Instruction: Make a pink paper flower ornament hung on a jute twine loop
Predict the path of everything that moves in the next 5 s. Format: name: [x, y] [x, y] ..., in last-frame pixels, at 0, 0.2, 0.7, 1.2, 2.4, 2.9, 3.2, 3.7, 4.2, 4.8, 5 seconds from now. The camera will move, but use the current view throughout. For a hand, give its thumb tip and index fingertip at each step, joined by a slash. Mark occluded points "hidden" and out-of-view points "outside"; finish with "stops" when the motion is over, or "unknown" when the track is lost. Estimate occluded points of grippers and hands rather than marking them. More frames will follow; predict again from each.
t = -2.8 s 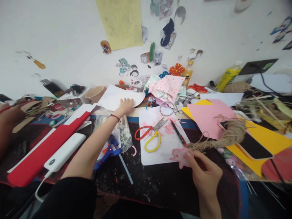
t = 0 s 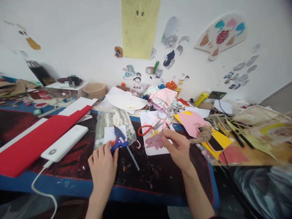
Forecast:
pink paper flower with twine loop: [155, 142] [149, 132] [147, 126] [148, 128] [175, 163] [177, 156] [174, 147] [173, 144] [173, 145] [175, 137] [174, 132]
left hand: [115, 149]/[110, 142] [123, 140]/[123, 135] [145, 122]/[147, 122] [148, 127]/[148, 126] [171, 153]/[170, 157] [173, 148]/[174, 150] [171, 143]/[174, 142] [169, 139]/[171, 137] [172, 138]/[173, 139] [171, 134]/[171, 130] [174, 131]/[174, 128]
right hand: [162, 137]/[160, 142] [154, 128]/[152, 131] [150, 123]/[148, 126] [149, 126]/[152, 131] [171, 154]/[173, 162] [173, 149]/[174, 157] [172, 142]/[170, 147] [171, 135]/[169, 140] [172, 137]/[169, 143] [174, 134]/[172, 136] [176, 132]/[174, 131]

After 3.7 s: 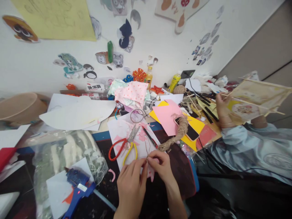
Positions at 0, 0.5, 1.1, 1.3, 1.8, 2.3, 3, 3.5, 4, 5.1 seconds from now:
pink paper flower with twine loop: [150, 171] [150, 175] [150, 163] [148, 158] [146, 155] [147, 159] [145, 161] [145, 161] [144, 162] [150, 141]
blue hot glue gun: [79, 189] [79, 189] [79, 189] [79, 189] [79, 189] [83, 183] [72, 183] [72, 167] [72, 168] [69, 171]
left hand: [145, 165]/[146, 161] [146, 167]/[148, 167] [145, 162]/[144, 157] [148, 157]/[147, 155] [146, 153]/[145, 156] [91, 202]/[83, 201] outside/[52, 215] [63, 191]/[56, 186] [63, 194]/[55, 188] [148, 140]/[145, 134]
right hand: [146, 158]/[146, 162] [147, 162]/[146, 166] [150, 156]/[147, 157] [151, 153]/[148, 154] [148, 153]/[146, 153] [149, 153]/[147, 152] [145, 156]/[144, 153] [145, 155]/[143, 152] [144, 156]/[143, 154] [153, 133]/[151, 132]

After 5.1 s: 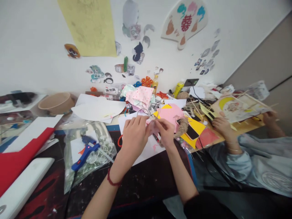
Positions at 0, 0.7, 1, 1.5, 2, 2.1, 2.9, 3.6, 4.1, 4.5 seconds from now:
pink paper flower with twine loop: [151, 127] [152, 95] [148, 92] [151, 90] [149, 88] [149, 88] [147, 87] [150, 88] stops
left hand: [150, 123]/[148, 120] [145, 90]/[147, 91] [144, 85]/[147, 88] [150, 86]/[148, 86] [149, 86]/[147, 87] [149, 86]/[147, 87] [146, 84]/[147, 89] [149, 88]/[149, 90] stops
right hand: [155, 121]/[153, 122] [154, 89]/[154, 90] [151, 86]/[151, 88] [153, 85]/[151, 86] [150, 87]/[148, 87] [150, 87]/[148, 86] [149, 88]/[145, 85] [151, 87]/[147, 85] stops

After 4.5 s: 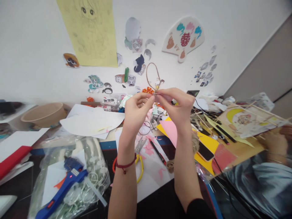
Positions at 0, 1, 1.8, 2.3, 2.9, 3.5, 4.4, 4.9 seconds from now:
pink paper flower with twine loop: [156, 96] [156, 96] [164, 98] [116, 153] outside outside [193, 191] [242, 96]
orange lighter with black top: hidden hidden hidden hidden hidden hidden [162, 128] [154, 112]
left hand: [156, 97]/[154, 98] [153, 96]/[152, 99] [151, 94]/[152, 98] [179, 117]/[179, 123] [172, 132]/[169, 126] unknown
right hand: [158, 95]/[156, 94] [157, 97]/[153, 95] [161, 95]/[157, 94] [128, 152]/[116, 151] outside [193, 212]/[193, 210] [195, 180]/[194, 178] [245, 87]/[265, 81]

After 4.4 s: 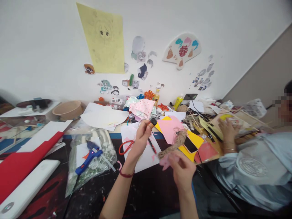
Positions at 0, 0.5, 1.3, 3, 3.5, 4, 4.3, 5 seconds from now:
pink paper flower with twine loop: [167, 161] [197, 108] [182, 102] [171, 96] [180, 95] [177, 96] [175, 97] [172, 97]
orange lighter with black top: [151, 124] [149, 114] [148, 115] [150, 108] [149, 107] [153, 110] [153, 109] [151, 109]
left hand: [151, 126]/[152, 124] [148, 107]/[150, 120] [148, 109]/[149, 119] [148, 101]/[149, 115] [148, 99]/[149, 115] [150, 101]/[155, 117] [151, 101]/[155, 115] [150, 101]/[152, 115]
right hand: [169, 155]/[169, 155] [199, 104]/[206, 102] [185, 97]/[185, 94] [173, 99]/[173, 96] [181, 98]/[181, 98] unknown

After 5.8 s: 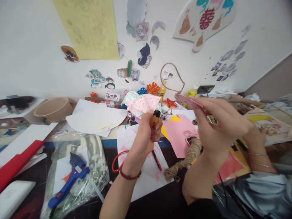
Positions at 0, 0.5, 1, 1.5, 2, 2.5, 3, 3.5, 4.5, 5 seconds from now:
pink paper flower with twine loop: [188, 102] [186, 102] [184, 103] [183, 102] [178, 106] [184, 102] [184, 102] [193, 104] [185, 101] [181, 104]
orange lighter with black top: [155, 119] [157, 119] [155, 119] [156, 119] [158, 119] [150, 115] [149, 115] [149, 116] [152, 116] [153, 114]
left hand: [154, 108]/[155, 128] [156, 108]/[156, 129] [155, 109]/[155, 129] [154, 111]/[155, 129] [156, 109]/[156, 130] [149, 104]/[152, 122] [149, 102]/[152, 123] [150, 104]/[150, 125] [152, 107]/[149, 126] [151, 109]/[148, 126]
right hand: [194, 105]/[190, 99] [194, 106]/[189, 100] [192, 106]/[186, 102] [190, 107]/[186, 101] [185, 109]/[180, 103] [191, 106]/[187, 101] [190, 106]/[188, 109] [196, 107]/[197, 107] [191, 107]/[187, 98] [188, 109]/[182, 101]

